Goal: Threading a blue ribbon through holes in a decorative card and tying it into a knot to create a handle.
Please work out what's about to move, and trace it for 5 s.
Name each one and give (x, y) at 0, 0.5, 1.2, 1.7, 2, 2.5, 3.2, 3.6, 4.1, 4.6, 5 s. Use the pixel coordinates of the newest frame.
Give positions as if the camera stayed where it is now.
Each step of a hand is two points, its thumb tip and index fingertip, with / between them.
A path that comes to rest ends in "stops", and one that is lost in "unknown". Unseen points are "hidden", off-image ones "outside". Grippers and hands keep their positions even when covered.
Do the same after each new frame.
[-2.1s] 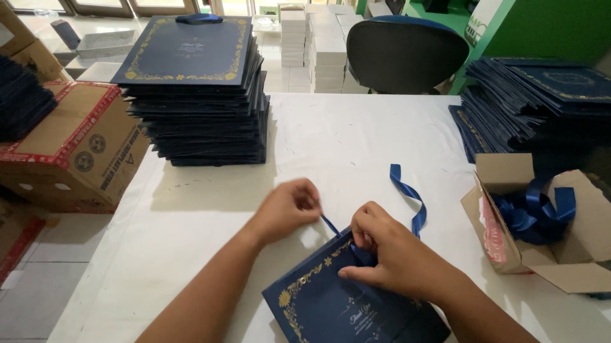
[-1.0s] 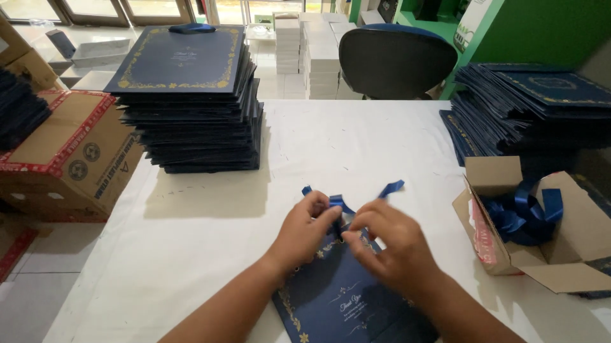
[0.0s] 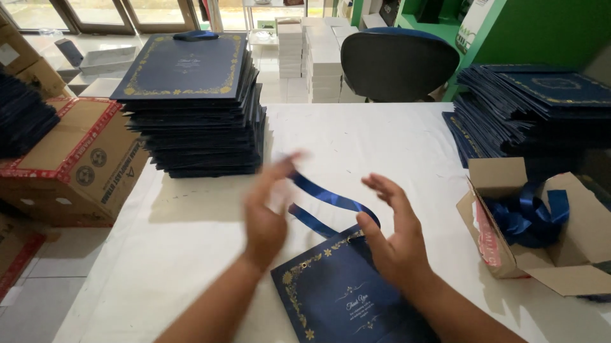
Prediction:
blue satin ribbon: (336, 201) (349, 235) (337, 234) (339, 233) (336, 230) (336, 229) (335, 229) (332, 229) (334, 227) (332, 227) (330, 231)
left hand: (285, 182)/(297, 159) (368, 259)/(353, 199) (325, 238)/(319, 246) (324, 242)/(326, 239) (322, 239)/(327, 239) (322, 242)/(329, 242) (313, 249)/(327, 249) (314, 247)/(327, 248) (322, 240)/(325, 251) (319, 238)/(319, 249) (305, 273)/(292, 268)
right hand: (361, 213)/(370, 176) (370, 225)/(370, 199) (334, 241)/(333, 232) (336, 241)/(333, 241) (334, 247)/(331, 243) (337, 245)/(333, 242) (333, 250)/(330, 241) (332, 241)/(333, 247) (331, 246)/(328, 244) (332, 243)/(332, 242) (332, 244)/(333, 246)

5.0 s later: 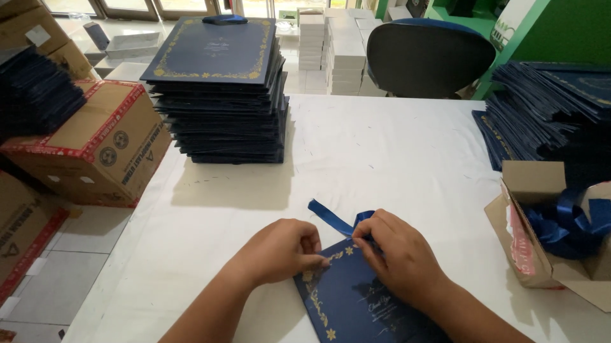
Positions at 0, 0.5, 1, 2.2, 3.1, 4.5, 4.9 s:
navy gift bag with gold floral border: (378, 301) (384, 305) (388, 306) (403, 312) (369, 331) (364, 329) (364, 328)
blue satin ribbon: (355, 225) (383, 222) (390, 220) (362, 252) (356, 270) (355, 266) (351, 265)
left hand: (327, 265)/(313, 259) (343, 246)/(339, 252) (331, 243)/(344, 249) (326, 237)/(298, 258) (323, 221)/(318, 229) (334, 230)/(320, 244) (330, 206)/(313, 162)
right hand: (356, 239)/(358, 240) (354, 260)/(358, 262) (354, 259)/(359, 259) (403, 204)/(400, 206) (383, 211)/(383, 211) (375, 217)/(384, 223) (359, 208)/(358, 177)

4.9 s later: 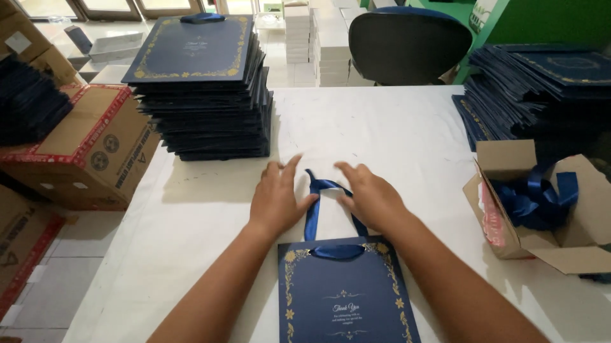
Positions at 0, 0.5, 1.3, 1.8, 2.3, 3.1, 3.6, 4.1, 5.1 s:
blue satin ribbon: (337, 251) (339, 249) (333, 221) (330, 222) (329, 219) (332, 218) (331, 218) (334, 215) (338, 218)
left hand: (314, 196)/(296, 155) (311, 178)/(314, 175) (320, 177)/(323, 174) (329, 178)/(329, 174) (326, 180)/(325, 175) (329, 182)/(327, 182) (330, 185)/(327, 187) (331, 180)/(331, 184) (335, 197)/(340, 190)
right hand: (342, 197)/(340, 168) (346, 178)/(345, 181) (334, 184)/(334, 188) (327, 186)/(329, 171) (327, 194)/(326, 188) (328, 194)/(324, 189) (324, 196)/(321, 194) (329, 190)/(327, 192) (332, 199)/(335, 201)

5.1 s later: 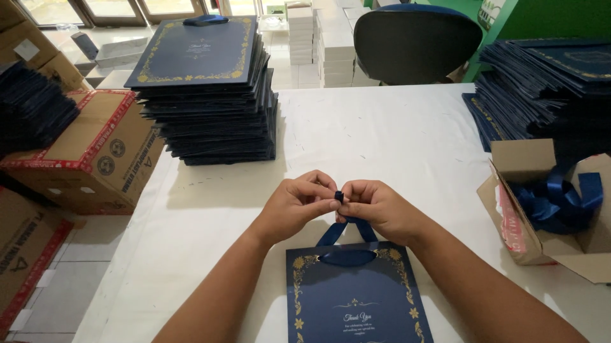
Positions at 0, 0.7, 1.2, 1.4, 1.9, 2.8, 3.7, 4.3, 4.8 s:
navy gift bag with gold floral border: (357, 317) (357, 317) (357, 317) (357, 317) (357, 317) (357, 317) (346, 306) (345, 303) (327, 271)
blue satin ribbon: (344, 224) (336, 218) (336, 211) (335, 211) (335, 213) (335, 213) (332, 219) (326, 221) (327, 193)
left hand: (340, 203)/(345, 195) (317, 172)/(324, 170) (313, 169)/(320, 166) (310, 168)/(318, 166) (311, 166)/(319, 165) (310, 168)/(320, 165) (309, 167)/(316, 165) (298, 166)/(306, 168) (317, 174)/(318, 170)
right hand: (338, 205)/(340, 206) (330, 211)/(324, 209) (326, 209)/(335, 193) (327, 210)/(327, 194) (332, 200)/(324, 186) (330, 203)/(328, 195) (328, 205)/(323, 202) (322, 211)/(322, 209) (336, 200)/(338, 204)

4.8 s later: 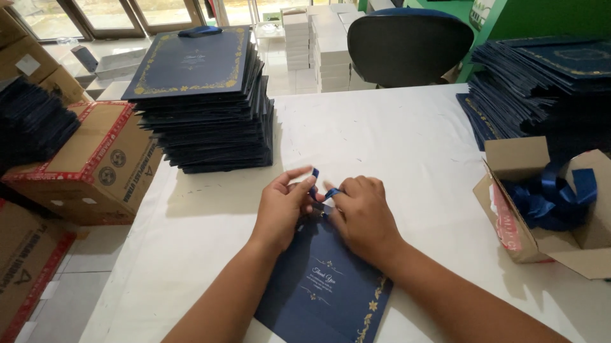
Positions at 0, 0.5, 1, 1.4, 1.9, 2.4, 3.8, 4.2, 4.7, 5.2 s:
navy gift bag with gold floral border: (325, 275) (324, 270) (324, 271) (308, 273) (318, 269) (318, 269) (328, 267) stops
blue satin ribbon: (325, 197) (325, 203) (325, 201) (317, 206) (324, 206) (329, 204) (339, 200) (336, 201) (336, 206) (335, 208)
left hand: (314, 179)/(315, 174) (314, 198)/(308, 151) (315, 198)/(309, 156) (311, 214)/(292, 150) (318, 205)/(292, 140) (325, 199)/(313, 141) (328, 189)/(324, 170) (333, 188)/(335, 184) (322, 185)/(327, 185) (326, 189)/(328, 187)
right hand: (333, 204)/(335, 208) (330, 198)/(326, 202) (324, 196)/(330, 207) (322, 211)/(323, 214) (331, 207)/(331, 207) (337, 196)/(333, 205) (341, 192)/(340, 190) (343, 192)/(341, 188) (336, 187)/(329, 182) (338, 194)/(337, 190)

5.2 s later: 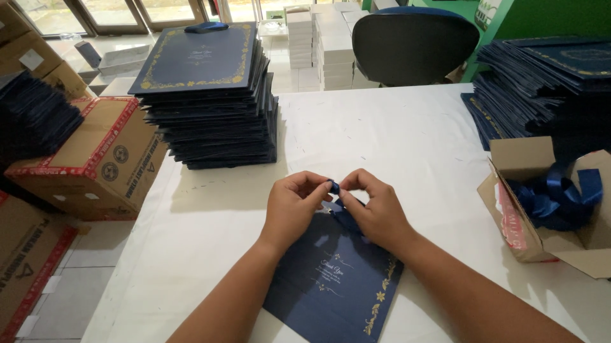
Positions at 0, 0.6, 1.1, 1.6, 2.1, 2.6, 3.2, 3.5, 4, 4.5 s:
left hand: (330, 186)/(332, 185) (333, 185)/(335, 181) (333, 185)/(336, 175) (337, 201)/(334, 182) (334, 211)/(338, 197) (328, 211)/(330, 199) (333, 199)/(334, 176) (335, 191)/(335, 179) (340, 193)/(345, 187) (333, 192)/(336, 156)
right hand: (341, 192)/(341, 188) (340, 188)/(337, 186) (341, 185)/(339, 183) (338, 190)/(334, 195) (337, 200)/(333, 207) (337, 201)/(335, 207) (338, 193)/(334, 197) (338, 194)/(338, 196) (343, 188)/(342, 186) (346, 185)/(345, 190)

